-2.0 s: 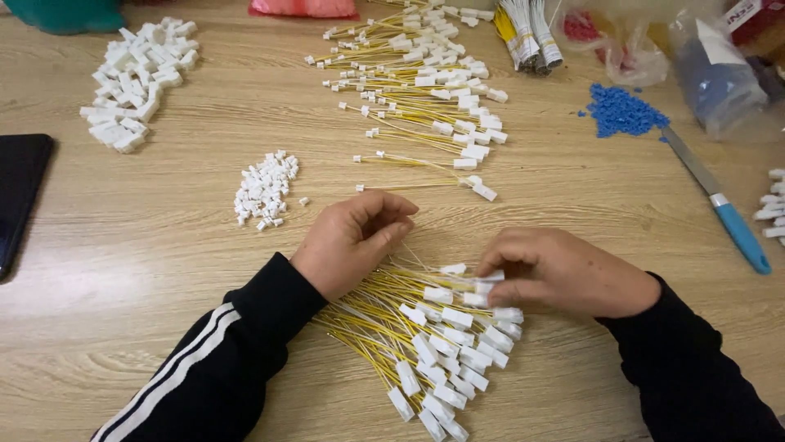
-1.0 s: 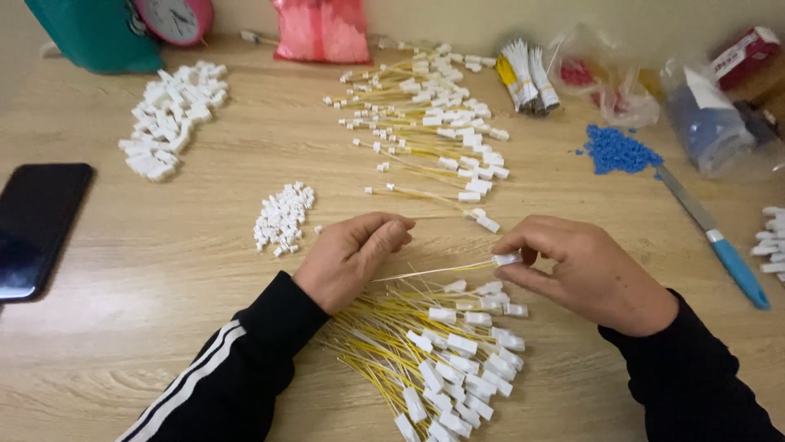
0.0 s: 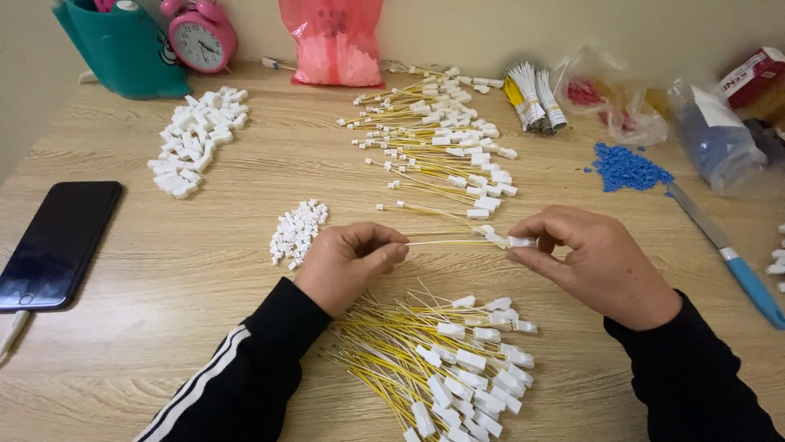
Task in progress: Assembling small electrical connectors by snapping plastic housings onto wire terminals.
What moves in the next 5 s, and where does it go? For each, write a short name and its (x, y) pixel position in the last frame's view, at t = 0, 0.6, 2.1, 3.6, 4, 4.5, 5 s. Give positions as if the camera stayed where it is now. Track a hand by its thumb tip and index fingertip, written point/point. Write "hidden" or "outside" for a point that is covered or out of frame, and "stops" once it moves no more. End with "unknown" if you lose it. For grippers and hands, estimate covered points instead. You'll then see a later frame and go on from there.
yellow and white wire pair with white plug: (466, 243) (469, 243) (441, 250) (435, 251) (437, 249) stops
left hand: (404, 251)/(406, 250) (394, 239)/(397, 250) (408, 260)/(402, 258) (392, 235)/(402, 230) (395, 236)/(402, 231) (396, 239)/(398, 226) (400, 242)/(400, 225)
right hand: (514, 256)/(514, 241) (512, 255)/(516, 241) (433, 236)/(427, 245) (422, 255)/(419, 251) (426, 249)/(422, 253) (430, 248)/(426, 257) (434, 251)/(432, 261)

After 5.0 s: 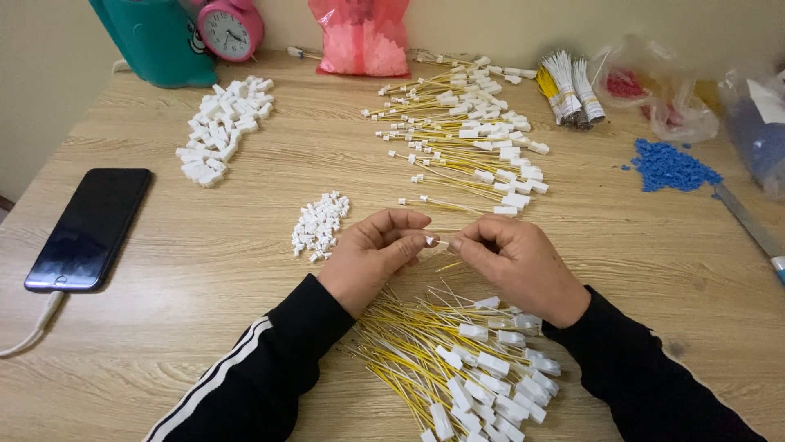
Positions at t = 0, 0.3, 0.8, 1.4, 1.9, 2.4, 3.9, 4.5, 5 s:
right hand: (458, 249)/(456, 259) (457, 248)/(455, 259) (454, 249)/(451, 257) (447, 243)/(444, 251) (450, 240)/(459, 250) (453, 232)/(455, 249) (450, 231)/(456, 246) stops

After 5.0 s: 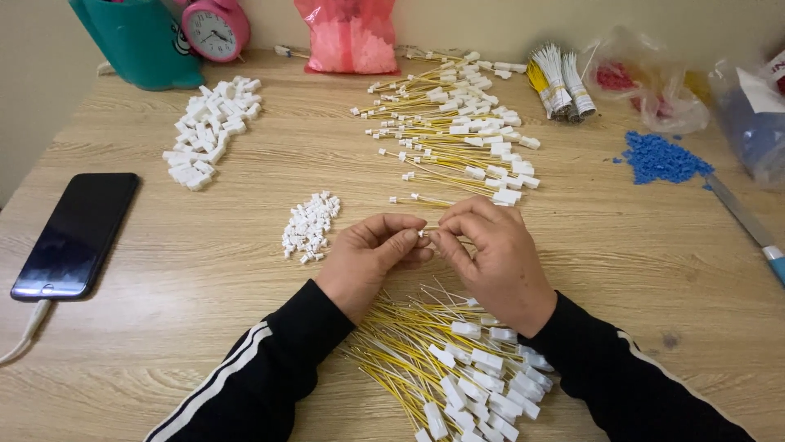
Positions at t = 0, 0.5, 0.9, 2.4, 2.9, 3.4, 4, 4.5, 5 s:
yellow and white wire pair with white plug: (457, 238) (457, 236) (458, 241) (453, 175) (447, 178) (447, 178) (447, 178) hidden hidden
yellow and white wire pair with white plug: hidden hidden hidden hidden hidden (489, 300) (489, 280) (512, 204) (443, 183)
small white connector housing: (421, 233) (418, 231) (424, 238) (396, 162) (396, 162) (396, 162) (396, 162) hidden hidden
pile of yellow wires with white plugs: (451, 362) (451, 362) (451, 362) (451, 362) (451, 362) (446, 352) (432, 327) stops
right hand: (435, 230)/(442, 244) (436, 237)/(440, 243) (438, 237)/(439, 241) (460, 181)/(470, 180) (476, 307)/(477, 292) (510, 296)/(497, 275) (519, 295)/(513, 258) (566, 234)/(557, 206) (474, 203)/(463, 158)

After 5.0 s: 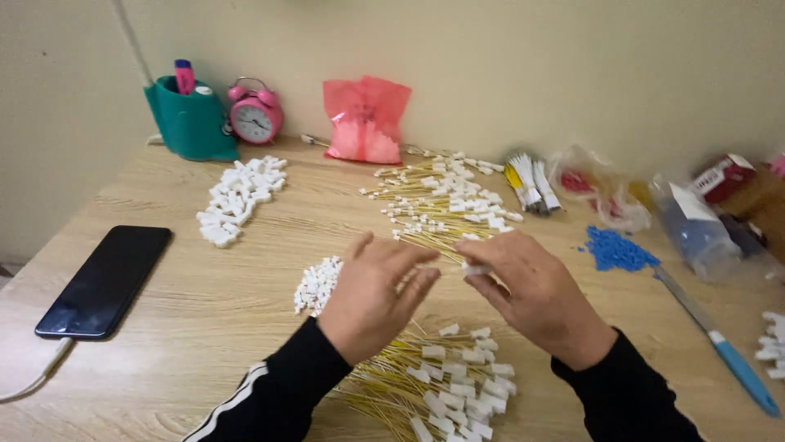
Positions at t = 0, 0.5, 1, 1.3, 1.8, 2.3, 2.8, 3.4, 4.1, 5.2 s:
yellow and white wire pair with white plug: (442, 263) (439, 272) (440, 269) (442, 274) (444, 297) stops
small white connector housing: hidden hidden hidden hidden hidden hidden hidden hidden (364, 266) (409, 289)
left hand: (438, 275)/(439, 258) (398, 283)/(395, 291) (387, 279)/(396, 272) (389, 284)/(397, 278) (417, 301)/(421, 293) (336, 262)/(339, 253) (343, 276)/(342, 274) (348, 276)/(345, 269) (359, 266)/(358, 263) (406, 292)/(414, 278)
right hand: (465, 280)/(458, 245) (480, 279)/(471, 242) (484, 276)/(474, 240) (484, 283)/(472, 243) (424, 293)/(419, 293) (439, 290)/(438, 291) (439, 290)/(436, 292) (434, 304)/(431, 304) (433, 304)/(428, 301) (438, 293)/(432, 300)

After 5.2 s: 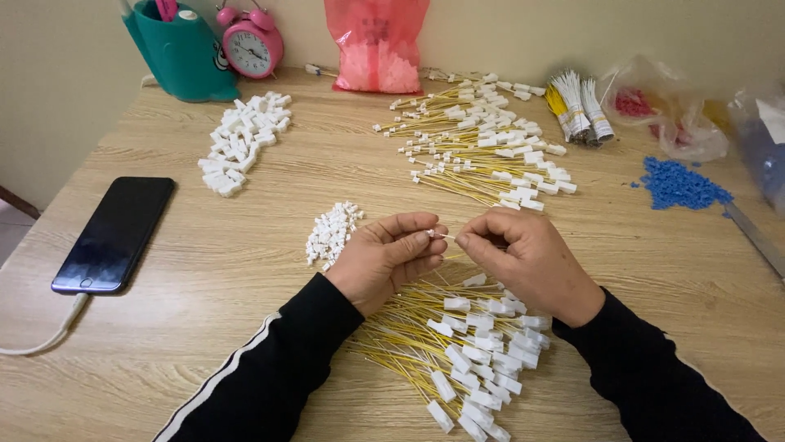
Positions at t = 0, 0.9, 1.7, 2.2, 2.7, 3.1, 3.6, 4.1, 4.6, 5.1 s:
yellow and white wire pair with white plug: (478, 242) (485, 247) (483, 248) (481, 245) (480, 242) (481, 243) (481, 244) (478, 241) (482, 246) (442, 236)
left hand: (429, 237)/(437, 221) (433, 246)/(439, 222) (440, 251)/(444, 226) (430, 240)/(432, 225) (428, 238)/(432, 224) (427, 239)/(432, 225) (431, 241)/(436, 225) (426, 234)/(429, 214) (434, 240)/(435, 219) (423, 235)/(424, 217)
right hand: (465, 238)/(458, 245) (466, 243)/(467, 255) (456, 244)/(458, 250) (456, 245)/(451, 251) (460, 239)/(463, 251) (462, 239)/(469, 254) (460, 239)/(466, 251) (455, 238)/(454, 246) (455, 238)/(456, 248) (452, 300)/(463, 295)

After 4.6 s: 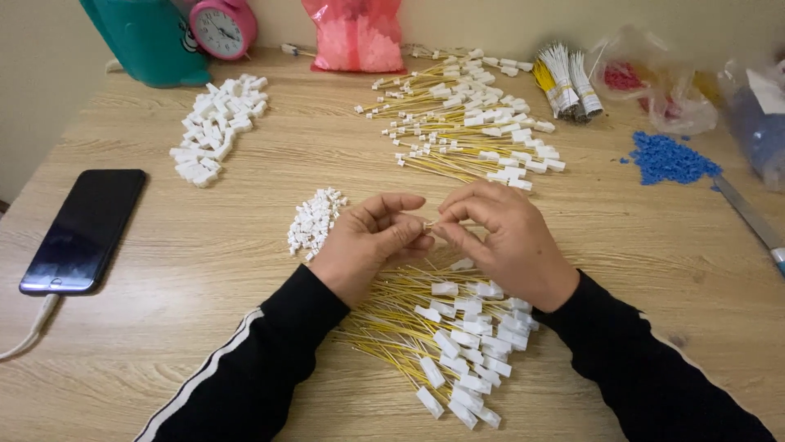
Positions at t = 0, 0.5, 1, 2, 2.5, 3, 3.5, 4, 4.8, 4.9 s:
yellow and white wire pair with white plug: (469, 228) (427, 219) (427, 219) (427, 219) (427, 219) (427, 219) (427, 219) hidden hidden hidden
yellow and white wire pair with white plug: hidden (421, 281) (434, 258) (453, 240) (454, 233) (457, 234) (462, 229) (465, 225) stops
small white connector housing: (427, 226) hidden hidden (404, 212) (404, 212) (404, 212) (404, 212) hidden hidden hidden
left hand: (420, 224)/(421, 202) (409, 220)/(409, 201) (418, 223)/(429, 234) (433, 242)/(435, 235) (367, 200)/(371, 185) (347, 202)/(345, 199) (397, 211)/(405, 194) (415, 215)/(422, 210) stops
right hand: (440, 222)/(441, 232) (439, 285)/(451, 280) (474, 263)/(478, 252) (435, 235)/(427, 230) (442, 236)/(441, 238) (442, 236)/(439, 236) (442, 230)/(438, 230) (451, 223)/(449, 221) (451, 217)/(449, 223) (452, 216)/(450, 223)

